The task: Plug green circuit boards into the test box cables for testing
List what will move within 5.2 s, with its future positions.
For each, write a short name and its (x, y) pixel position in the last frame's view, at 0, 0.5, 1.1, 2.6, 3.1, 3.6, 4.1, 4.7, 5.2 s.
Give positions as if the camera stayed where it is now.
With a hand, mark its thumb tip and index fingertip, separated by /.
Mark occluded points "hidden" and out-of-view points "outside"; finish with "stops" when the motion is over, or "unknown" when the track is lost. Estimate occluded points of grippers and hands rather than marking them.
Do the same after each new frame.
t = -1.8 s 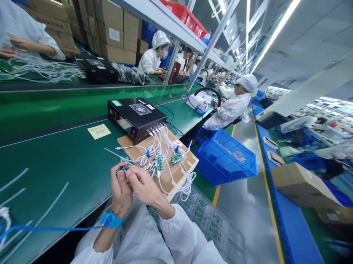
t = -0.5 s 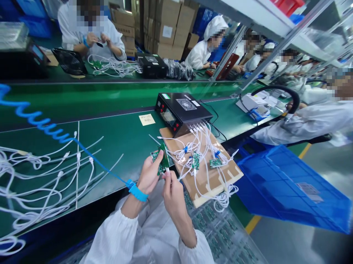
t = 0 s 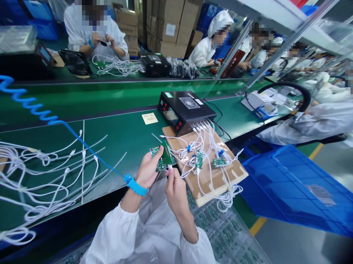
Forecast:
bunch of green circuit boards: (156, 154) (155, 151) (157, 146) (213, 159) (218, 162) (219, 164) (219, 163) (211, 154) (195, 148)
green circuit board: (199, 160) (199, 160) (199, 160) (219, 156) (222, 159) (224, 163) (224, 161) (219, 163) (207, 154)
white test cable: (200, 183) (200, 183) (200, 183) hidden hidden hidden hidden (210, 180) (214, 171)
left hand: (168, 145)/(167, 149) (168, 142)/(165, 148) (161, 126)/(164, 132) (224, 158)/(226, 157) (223, 164)/(227, 158) (226, 166)/(230, 161) (226, 164)/(231, 162) (220, 153)/(217, 147) (217, 145)/(205, 149)
right hand: (171, 170)/(164, 175) (167, 170)/(162, 175) (164, 171)/(162, 166) (227, 157)/(219, 163) (225, 161)/(218, 162) (226, 162)/(222, 167) (228, 162)/(228, 176) (224, 166)/(218, 175) (211, 169)/(206, 174)

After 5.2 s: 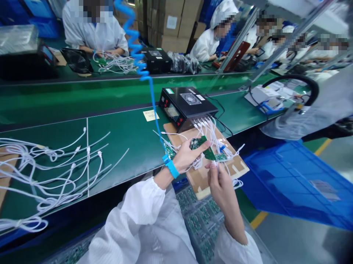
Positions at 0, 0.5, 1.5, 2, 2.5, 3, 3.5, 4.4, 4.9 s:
bunch of green circuit boards: (196, 144) (175, 122) (207, 153) (227, 138) (232, 133) (218, 126) (219, 120) (216, 114) (204, 120)
green circuit board: (207, 150) (184, 121) hidden hidden hidden hidden hidden hidden hidden
green circuit board: (221, 157) (221, 157) (222, 155) (236, 139) (240, 132) (231, 129) (236, 121) (230, 117) (220, 117)
white test cable: (215, 166) (217, 169) (199, 180) (190, 185) stops
white test cable: hidden hidden (229, 172) (240, 151) (243, 154) (236, 145) (237, 139) (233, 135) (227, 134)
left hand: (217, 141)/(206, 144) (186, 117)/(180, 126) (218, 140)/(220, 137) (244, 140)/(238, 137) (244, 134)/(237, 125) (238, 114)/(226, 118) (241, 116)/(230, 118) (237, 107)/(224, 107) (205, 100)/(201, 105)
right hand: (211, 164)/(206, 169) (216, 168)/(211, 179) (223, 156)/(225, 159) (245, 137)/(241, 143) (244, 130)/(239, 139) (233, 141)/(234, 143) (238, 133)/(231, 139) (231, 131)/(224, 132) (226, 139)/(221, 141)

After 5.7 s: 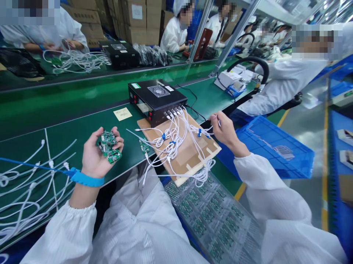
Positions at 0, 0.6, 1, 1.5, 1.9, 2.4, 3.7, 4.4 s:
bunch of green circuit boards: (109, 147) (121, 159) (127, 156) (128, 155) (129, 148) stops
green circuit board: (145, 147) (145, 147) (145, 147) (145, 147) (145, 147) (145, 147) (137, 146) (139, 139)
white test cable: (213, 122) (221, 146) stops
white test cable: (148, 160) (148, 160) (148, 160) (148, 160) (148, 160) (148, 160) (144, 154) (146, 150)
left hand: (103, 129)/(113, 127) (125, 145)/(122, 143) (131, 144)/(129, 140) (134, 142)/(130, 140) (139, 139)/(137, 138) (137, 138)/(135, 140) (123, 131)/(130, 136) (135, 137)/(134, 140)
right hand: (212, 117)/(209, 122) (162, 157)/(166, 154) (143, 150)/(142, 150) (147, 144)/(145, 143) (144, 142)/(143, 140) (137, 141)/(135, 138) (139, 155)/(145, 153) (141, 148)/(145, 151)

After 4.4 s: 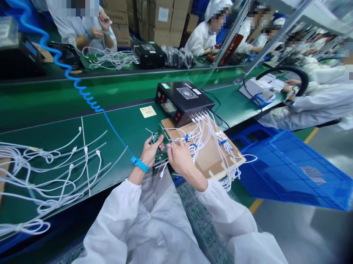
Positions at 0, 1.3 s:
green circuit board: (164, 137) (160, 152)
left hand: (166, 136)/(161, 138) (153, 121)/(162, 128)
right hand: (167, 146)/(169, 150) (164, 156)/(166, 156)

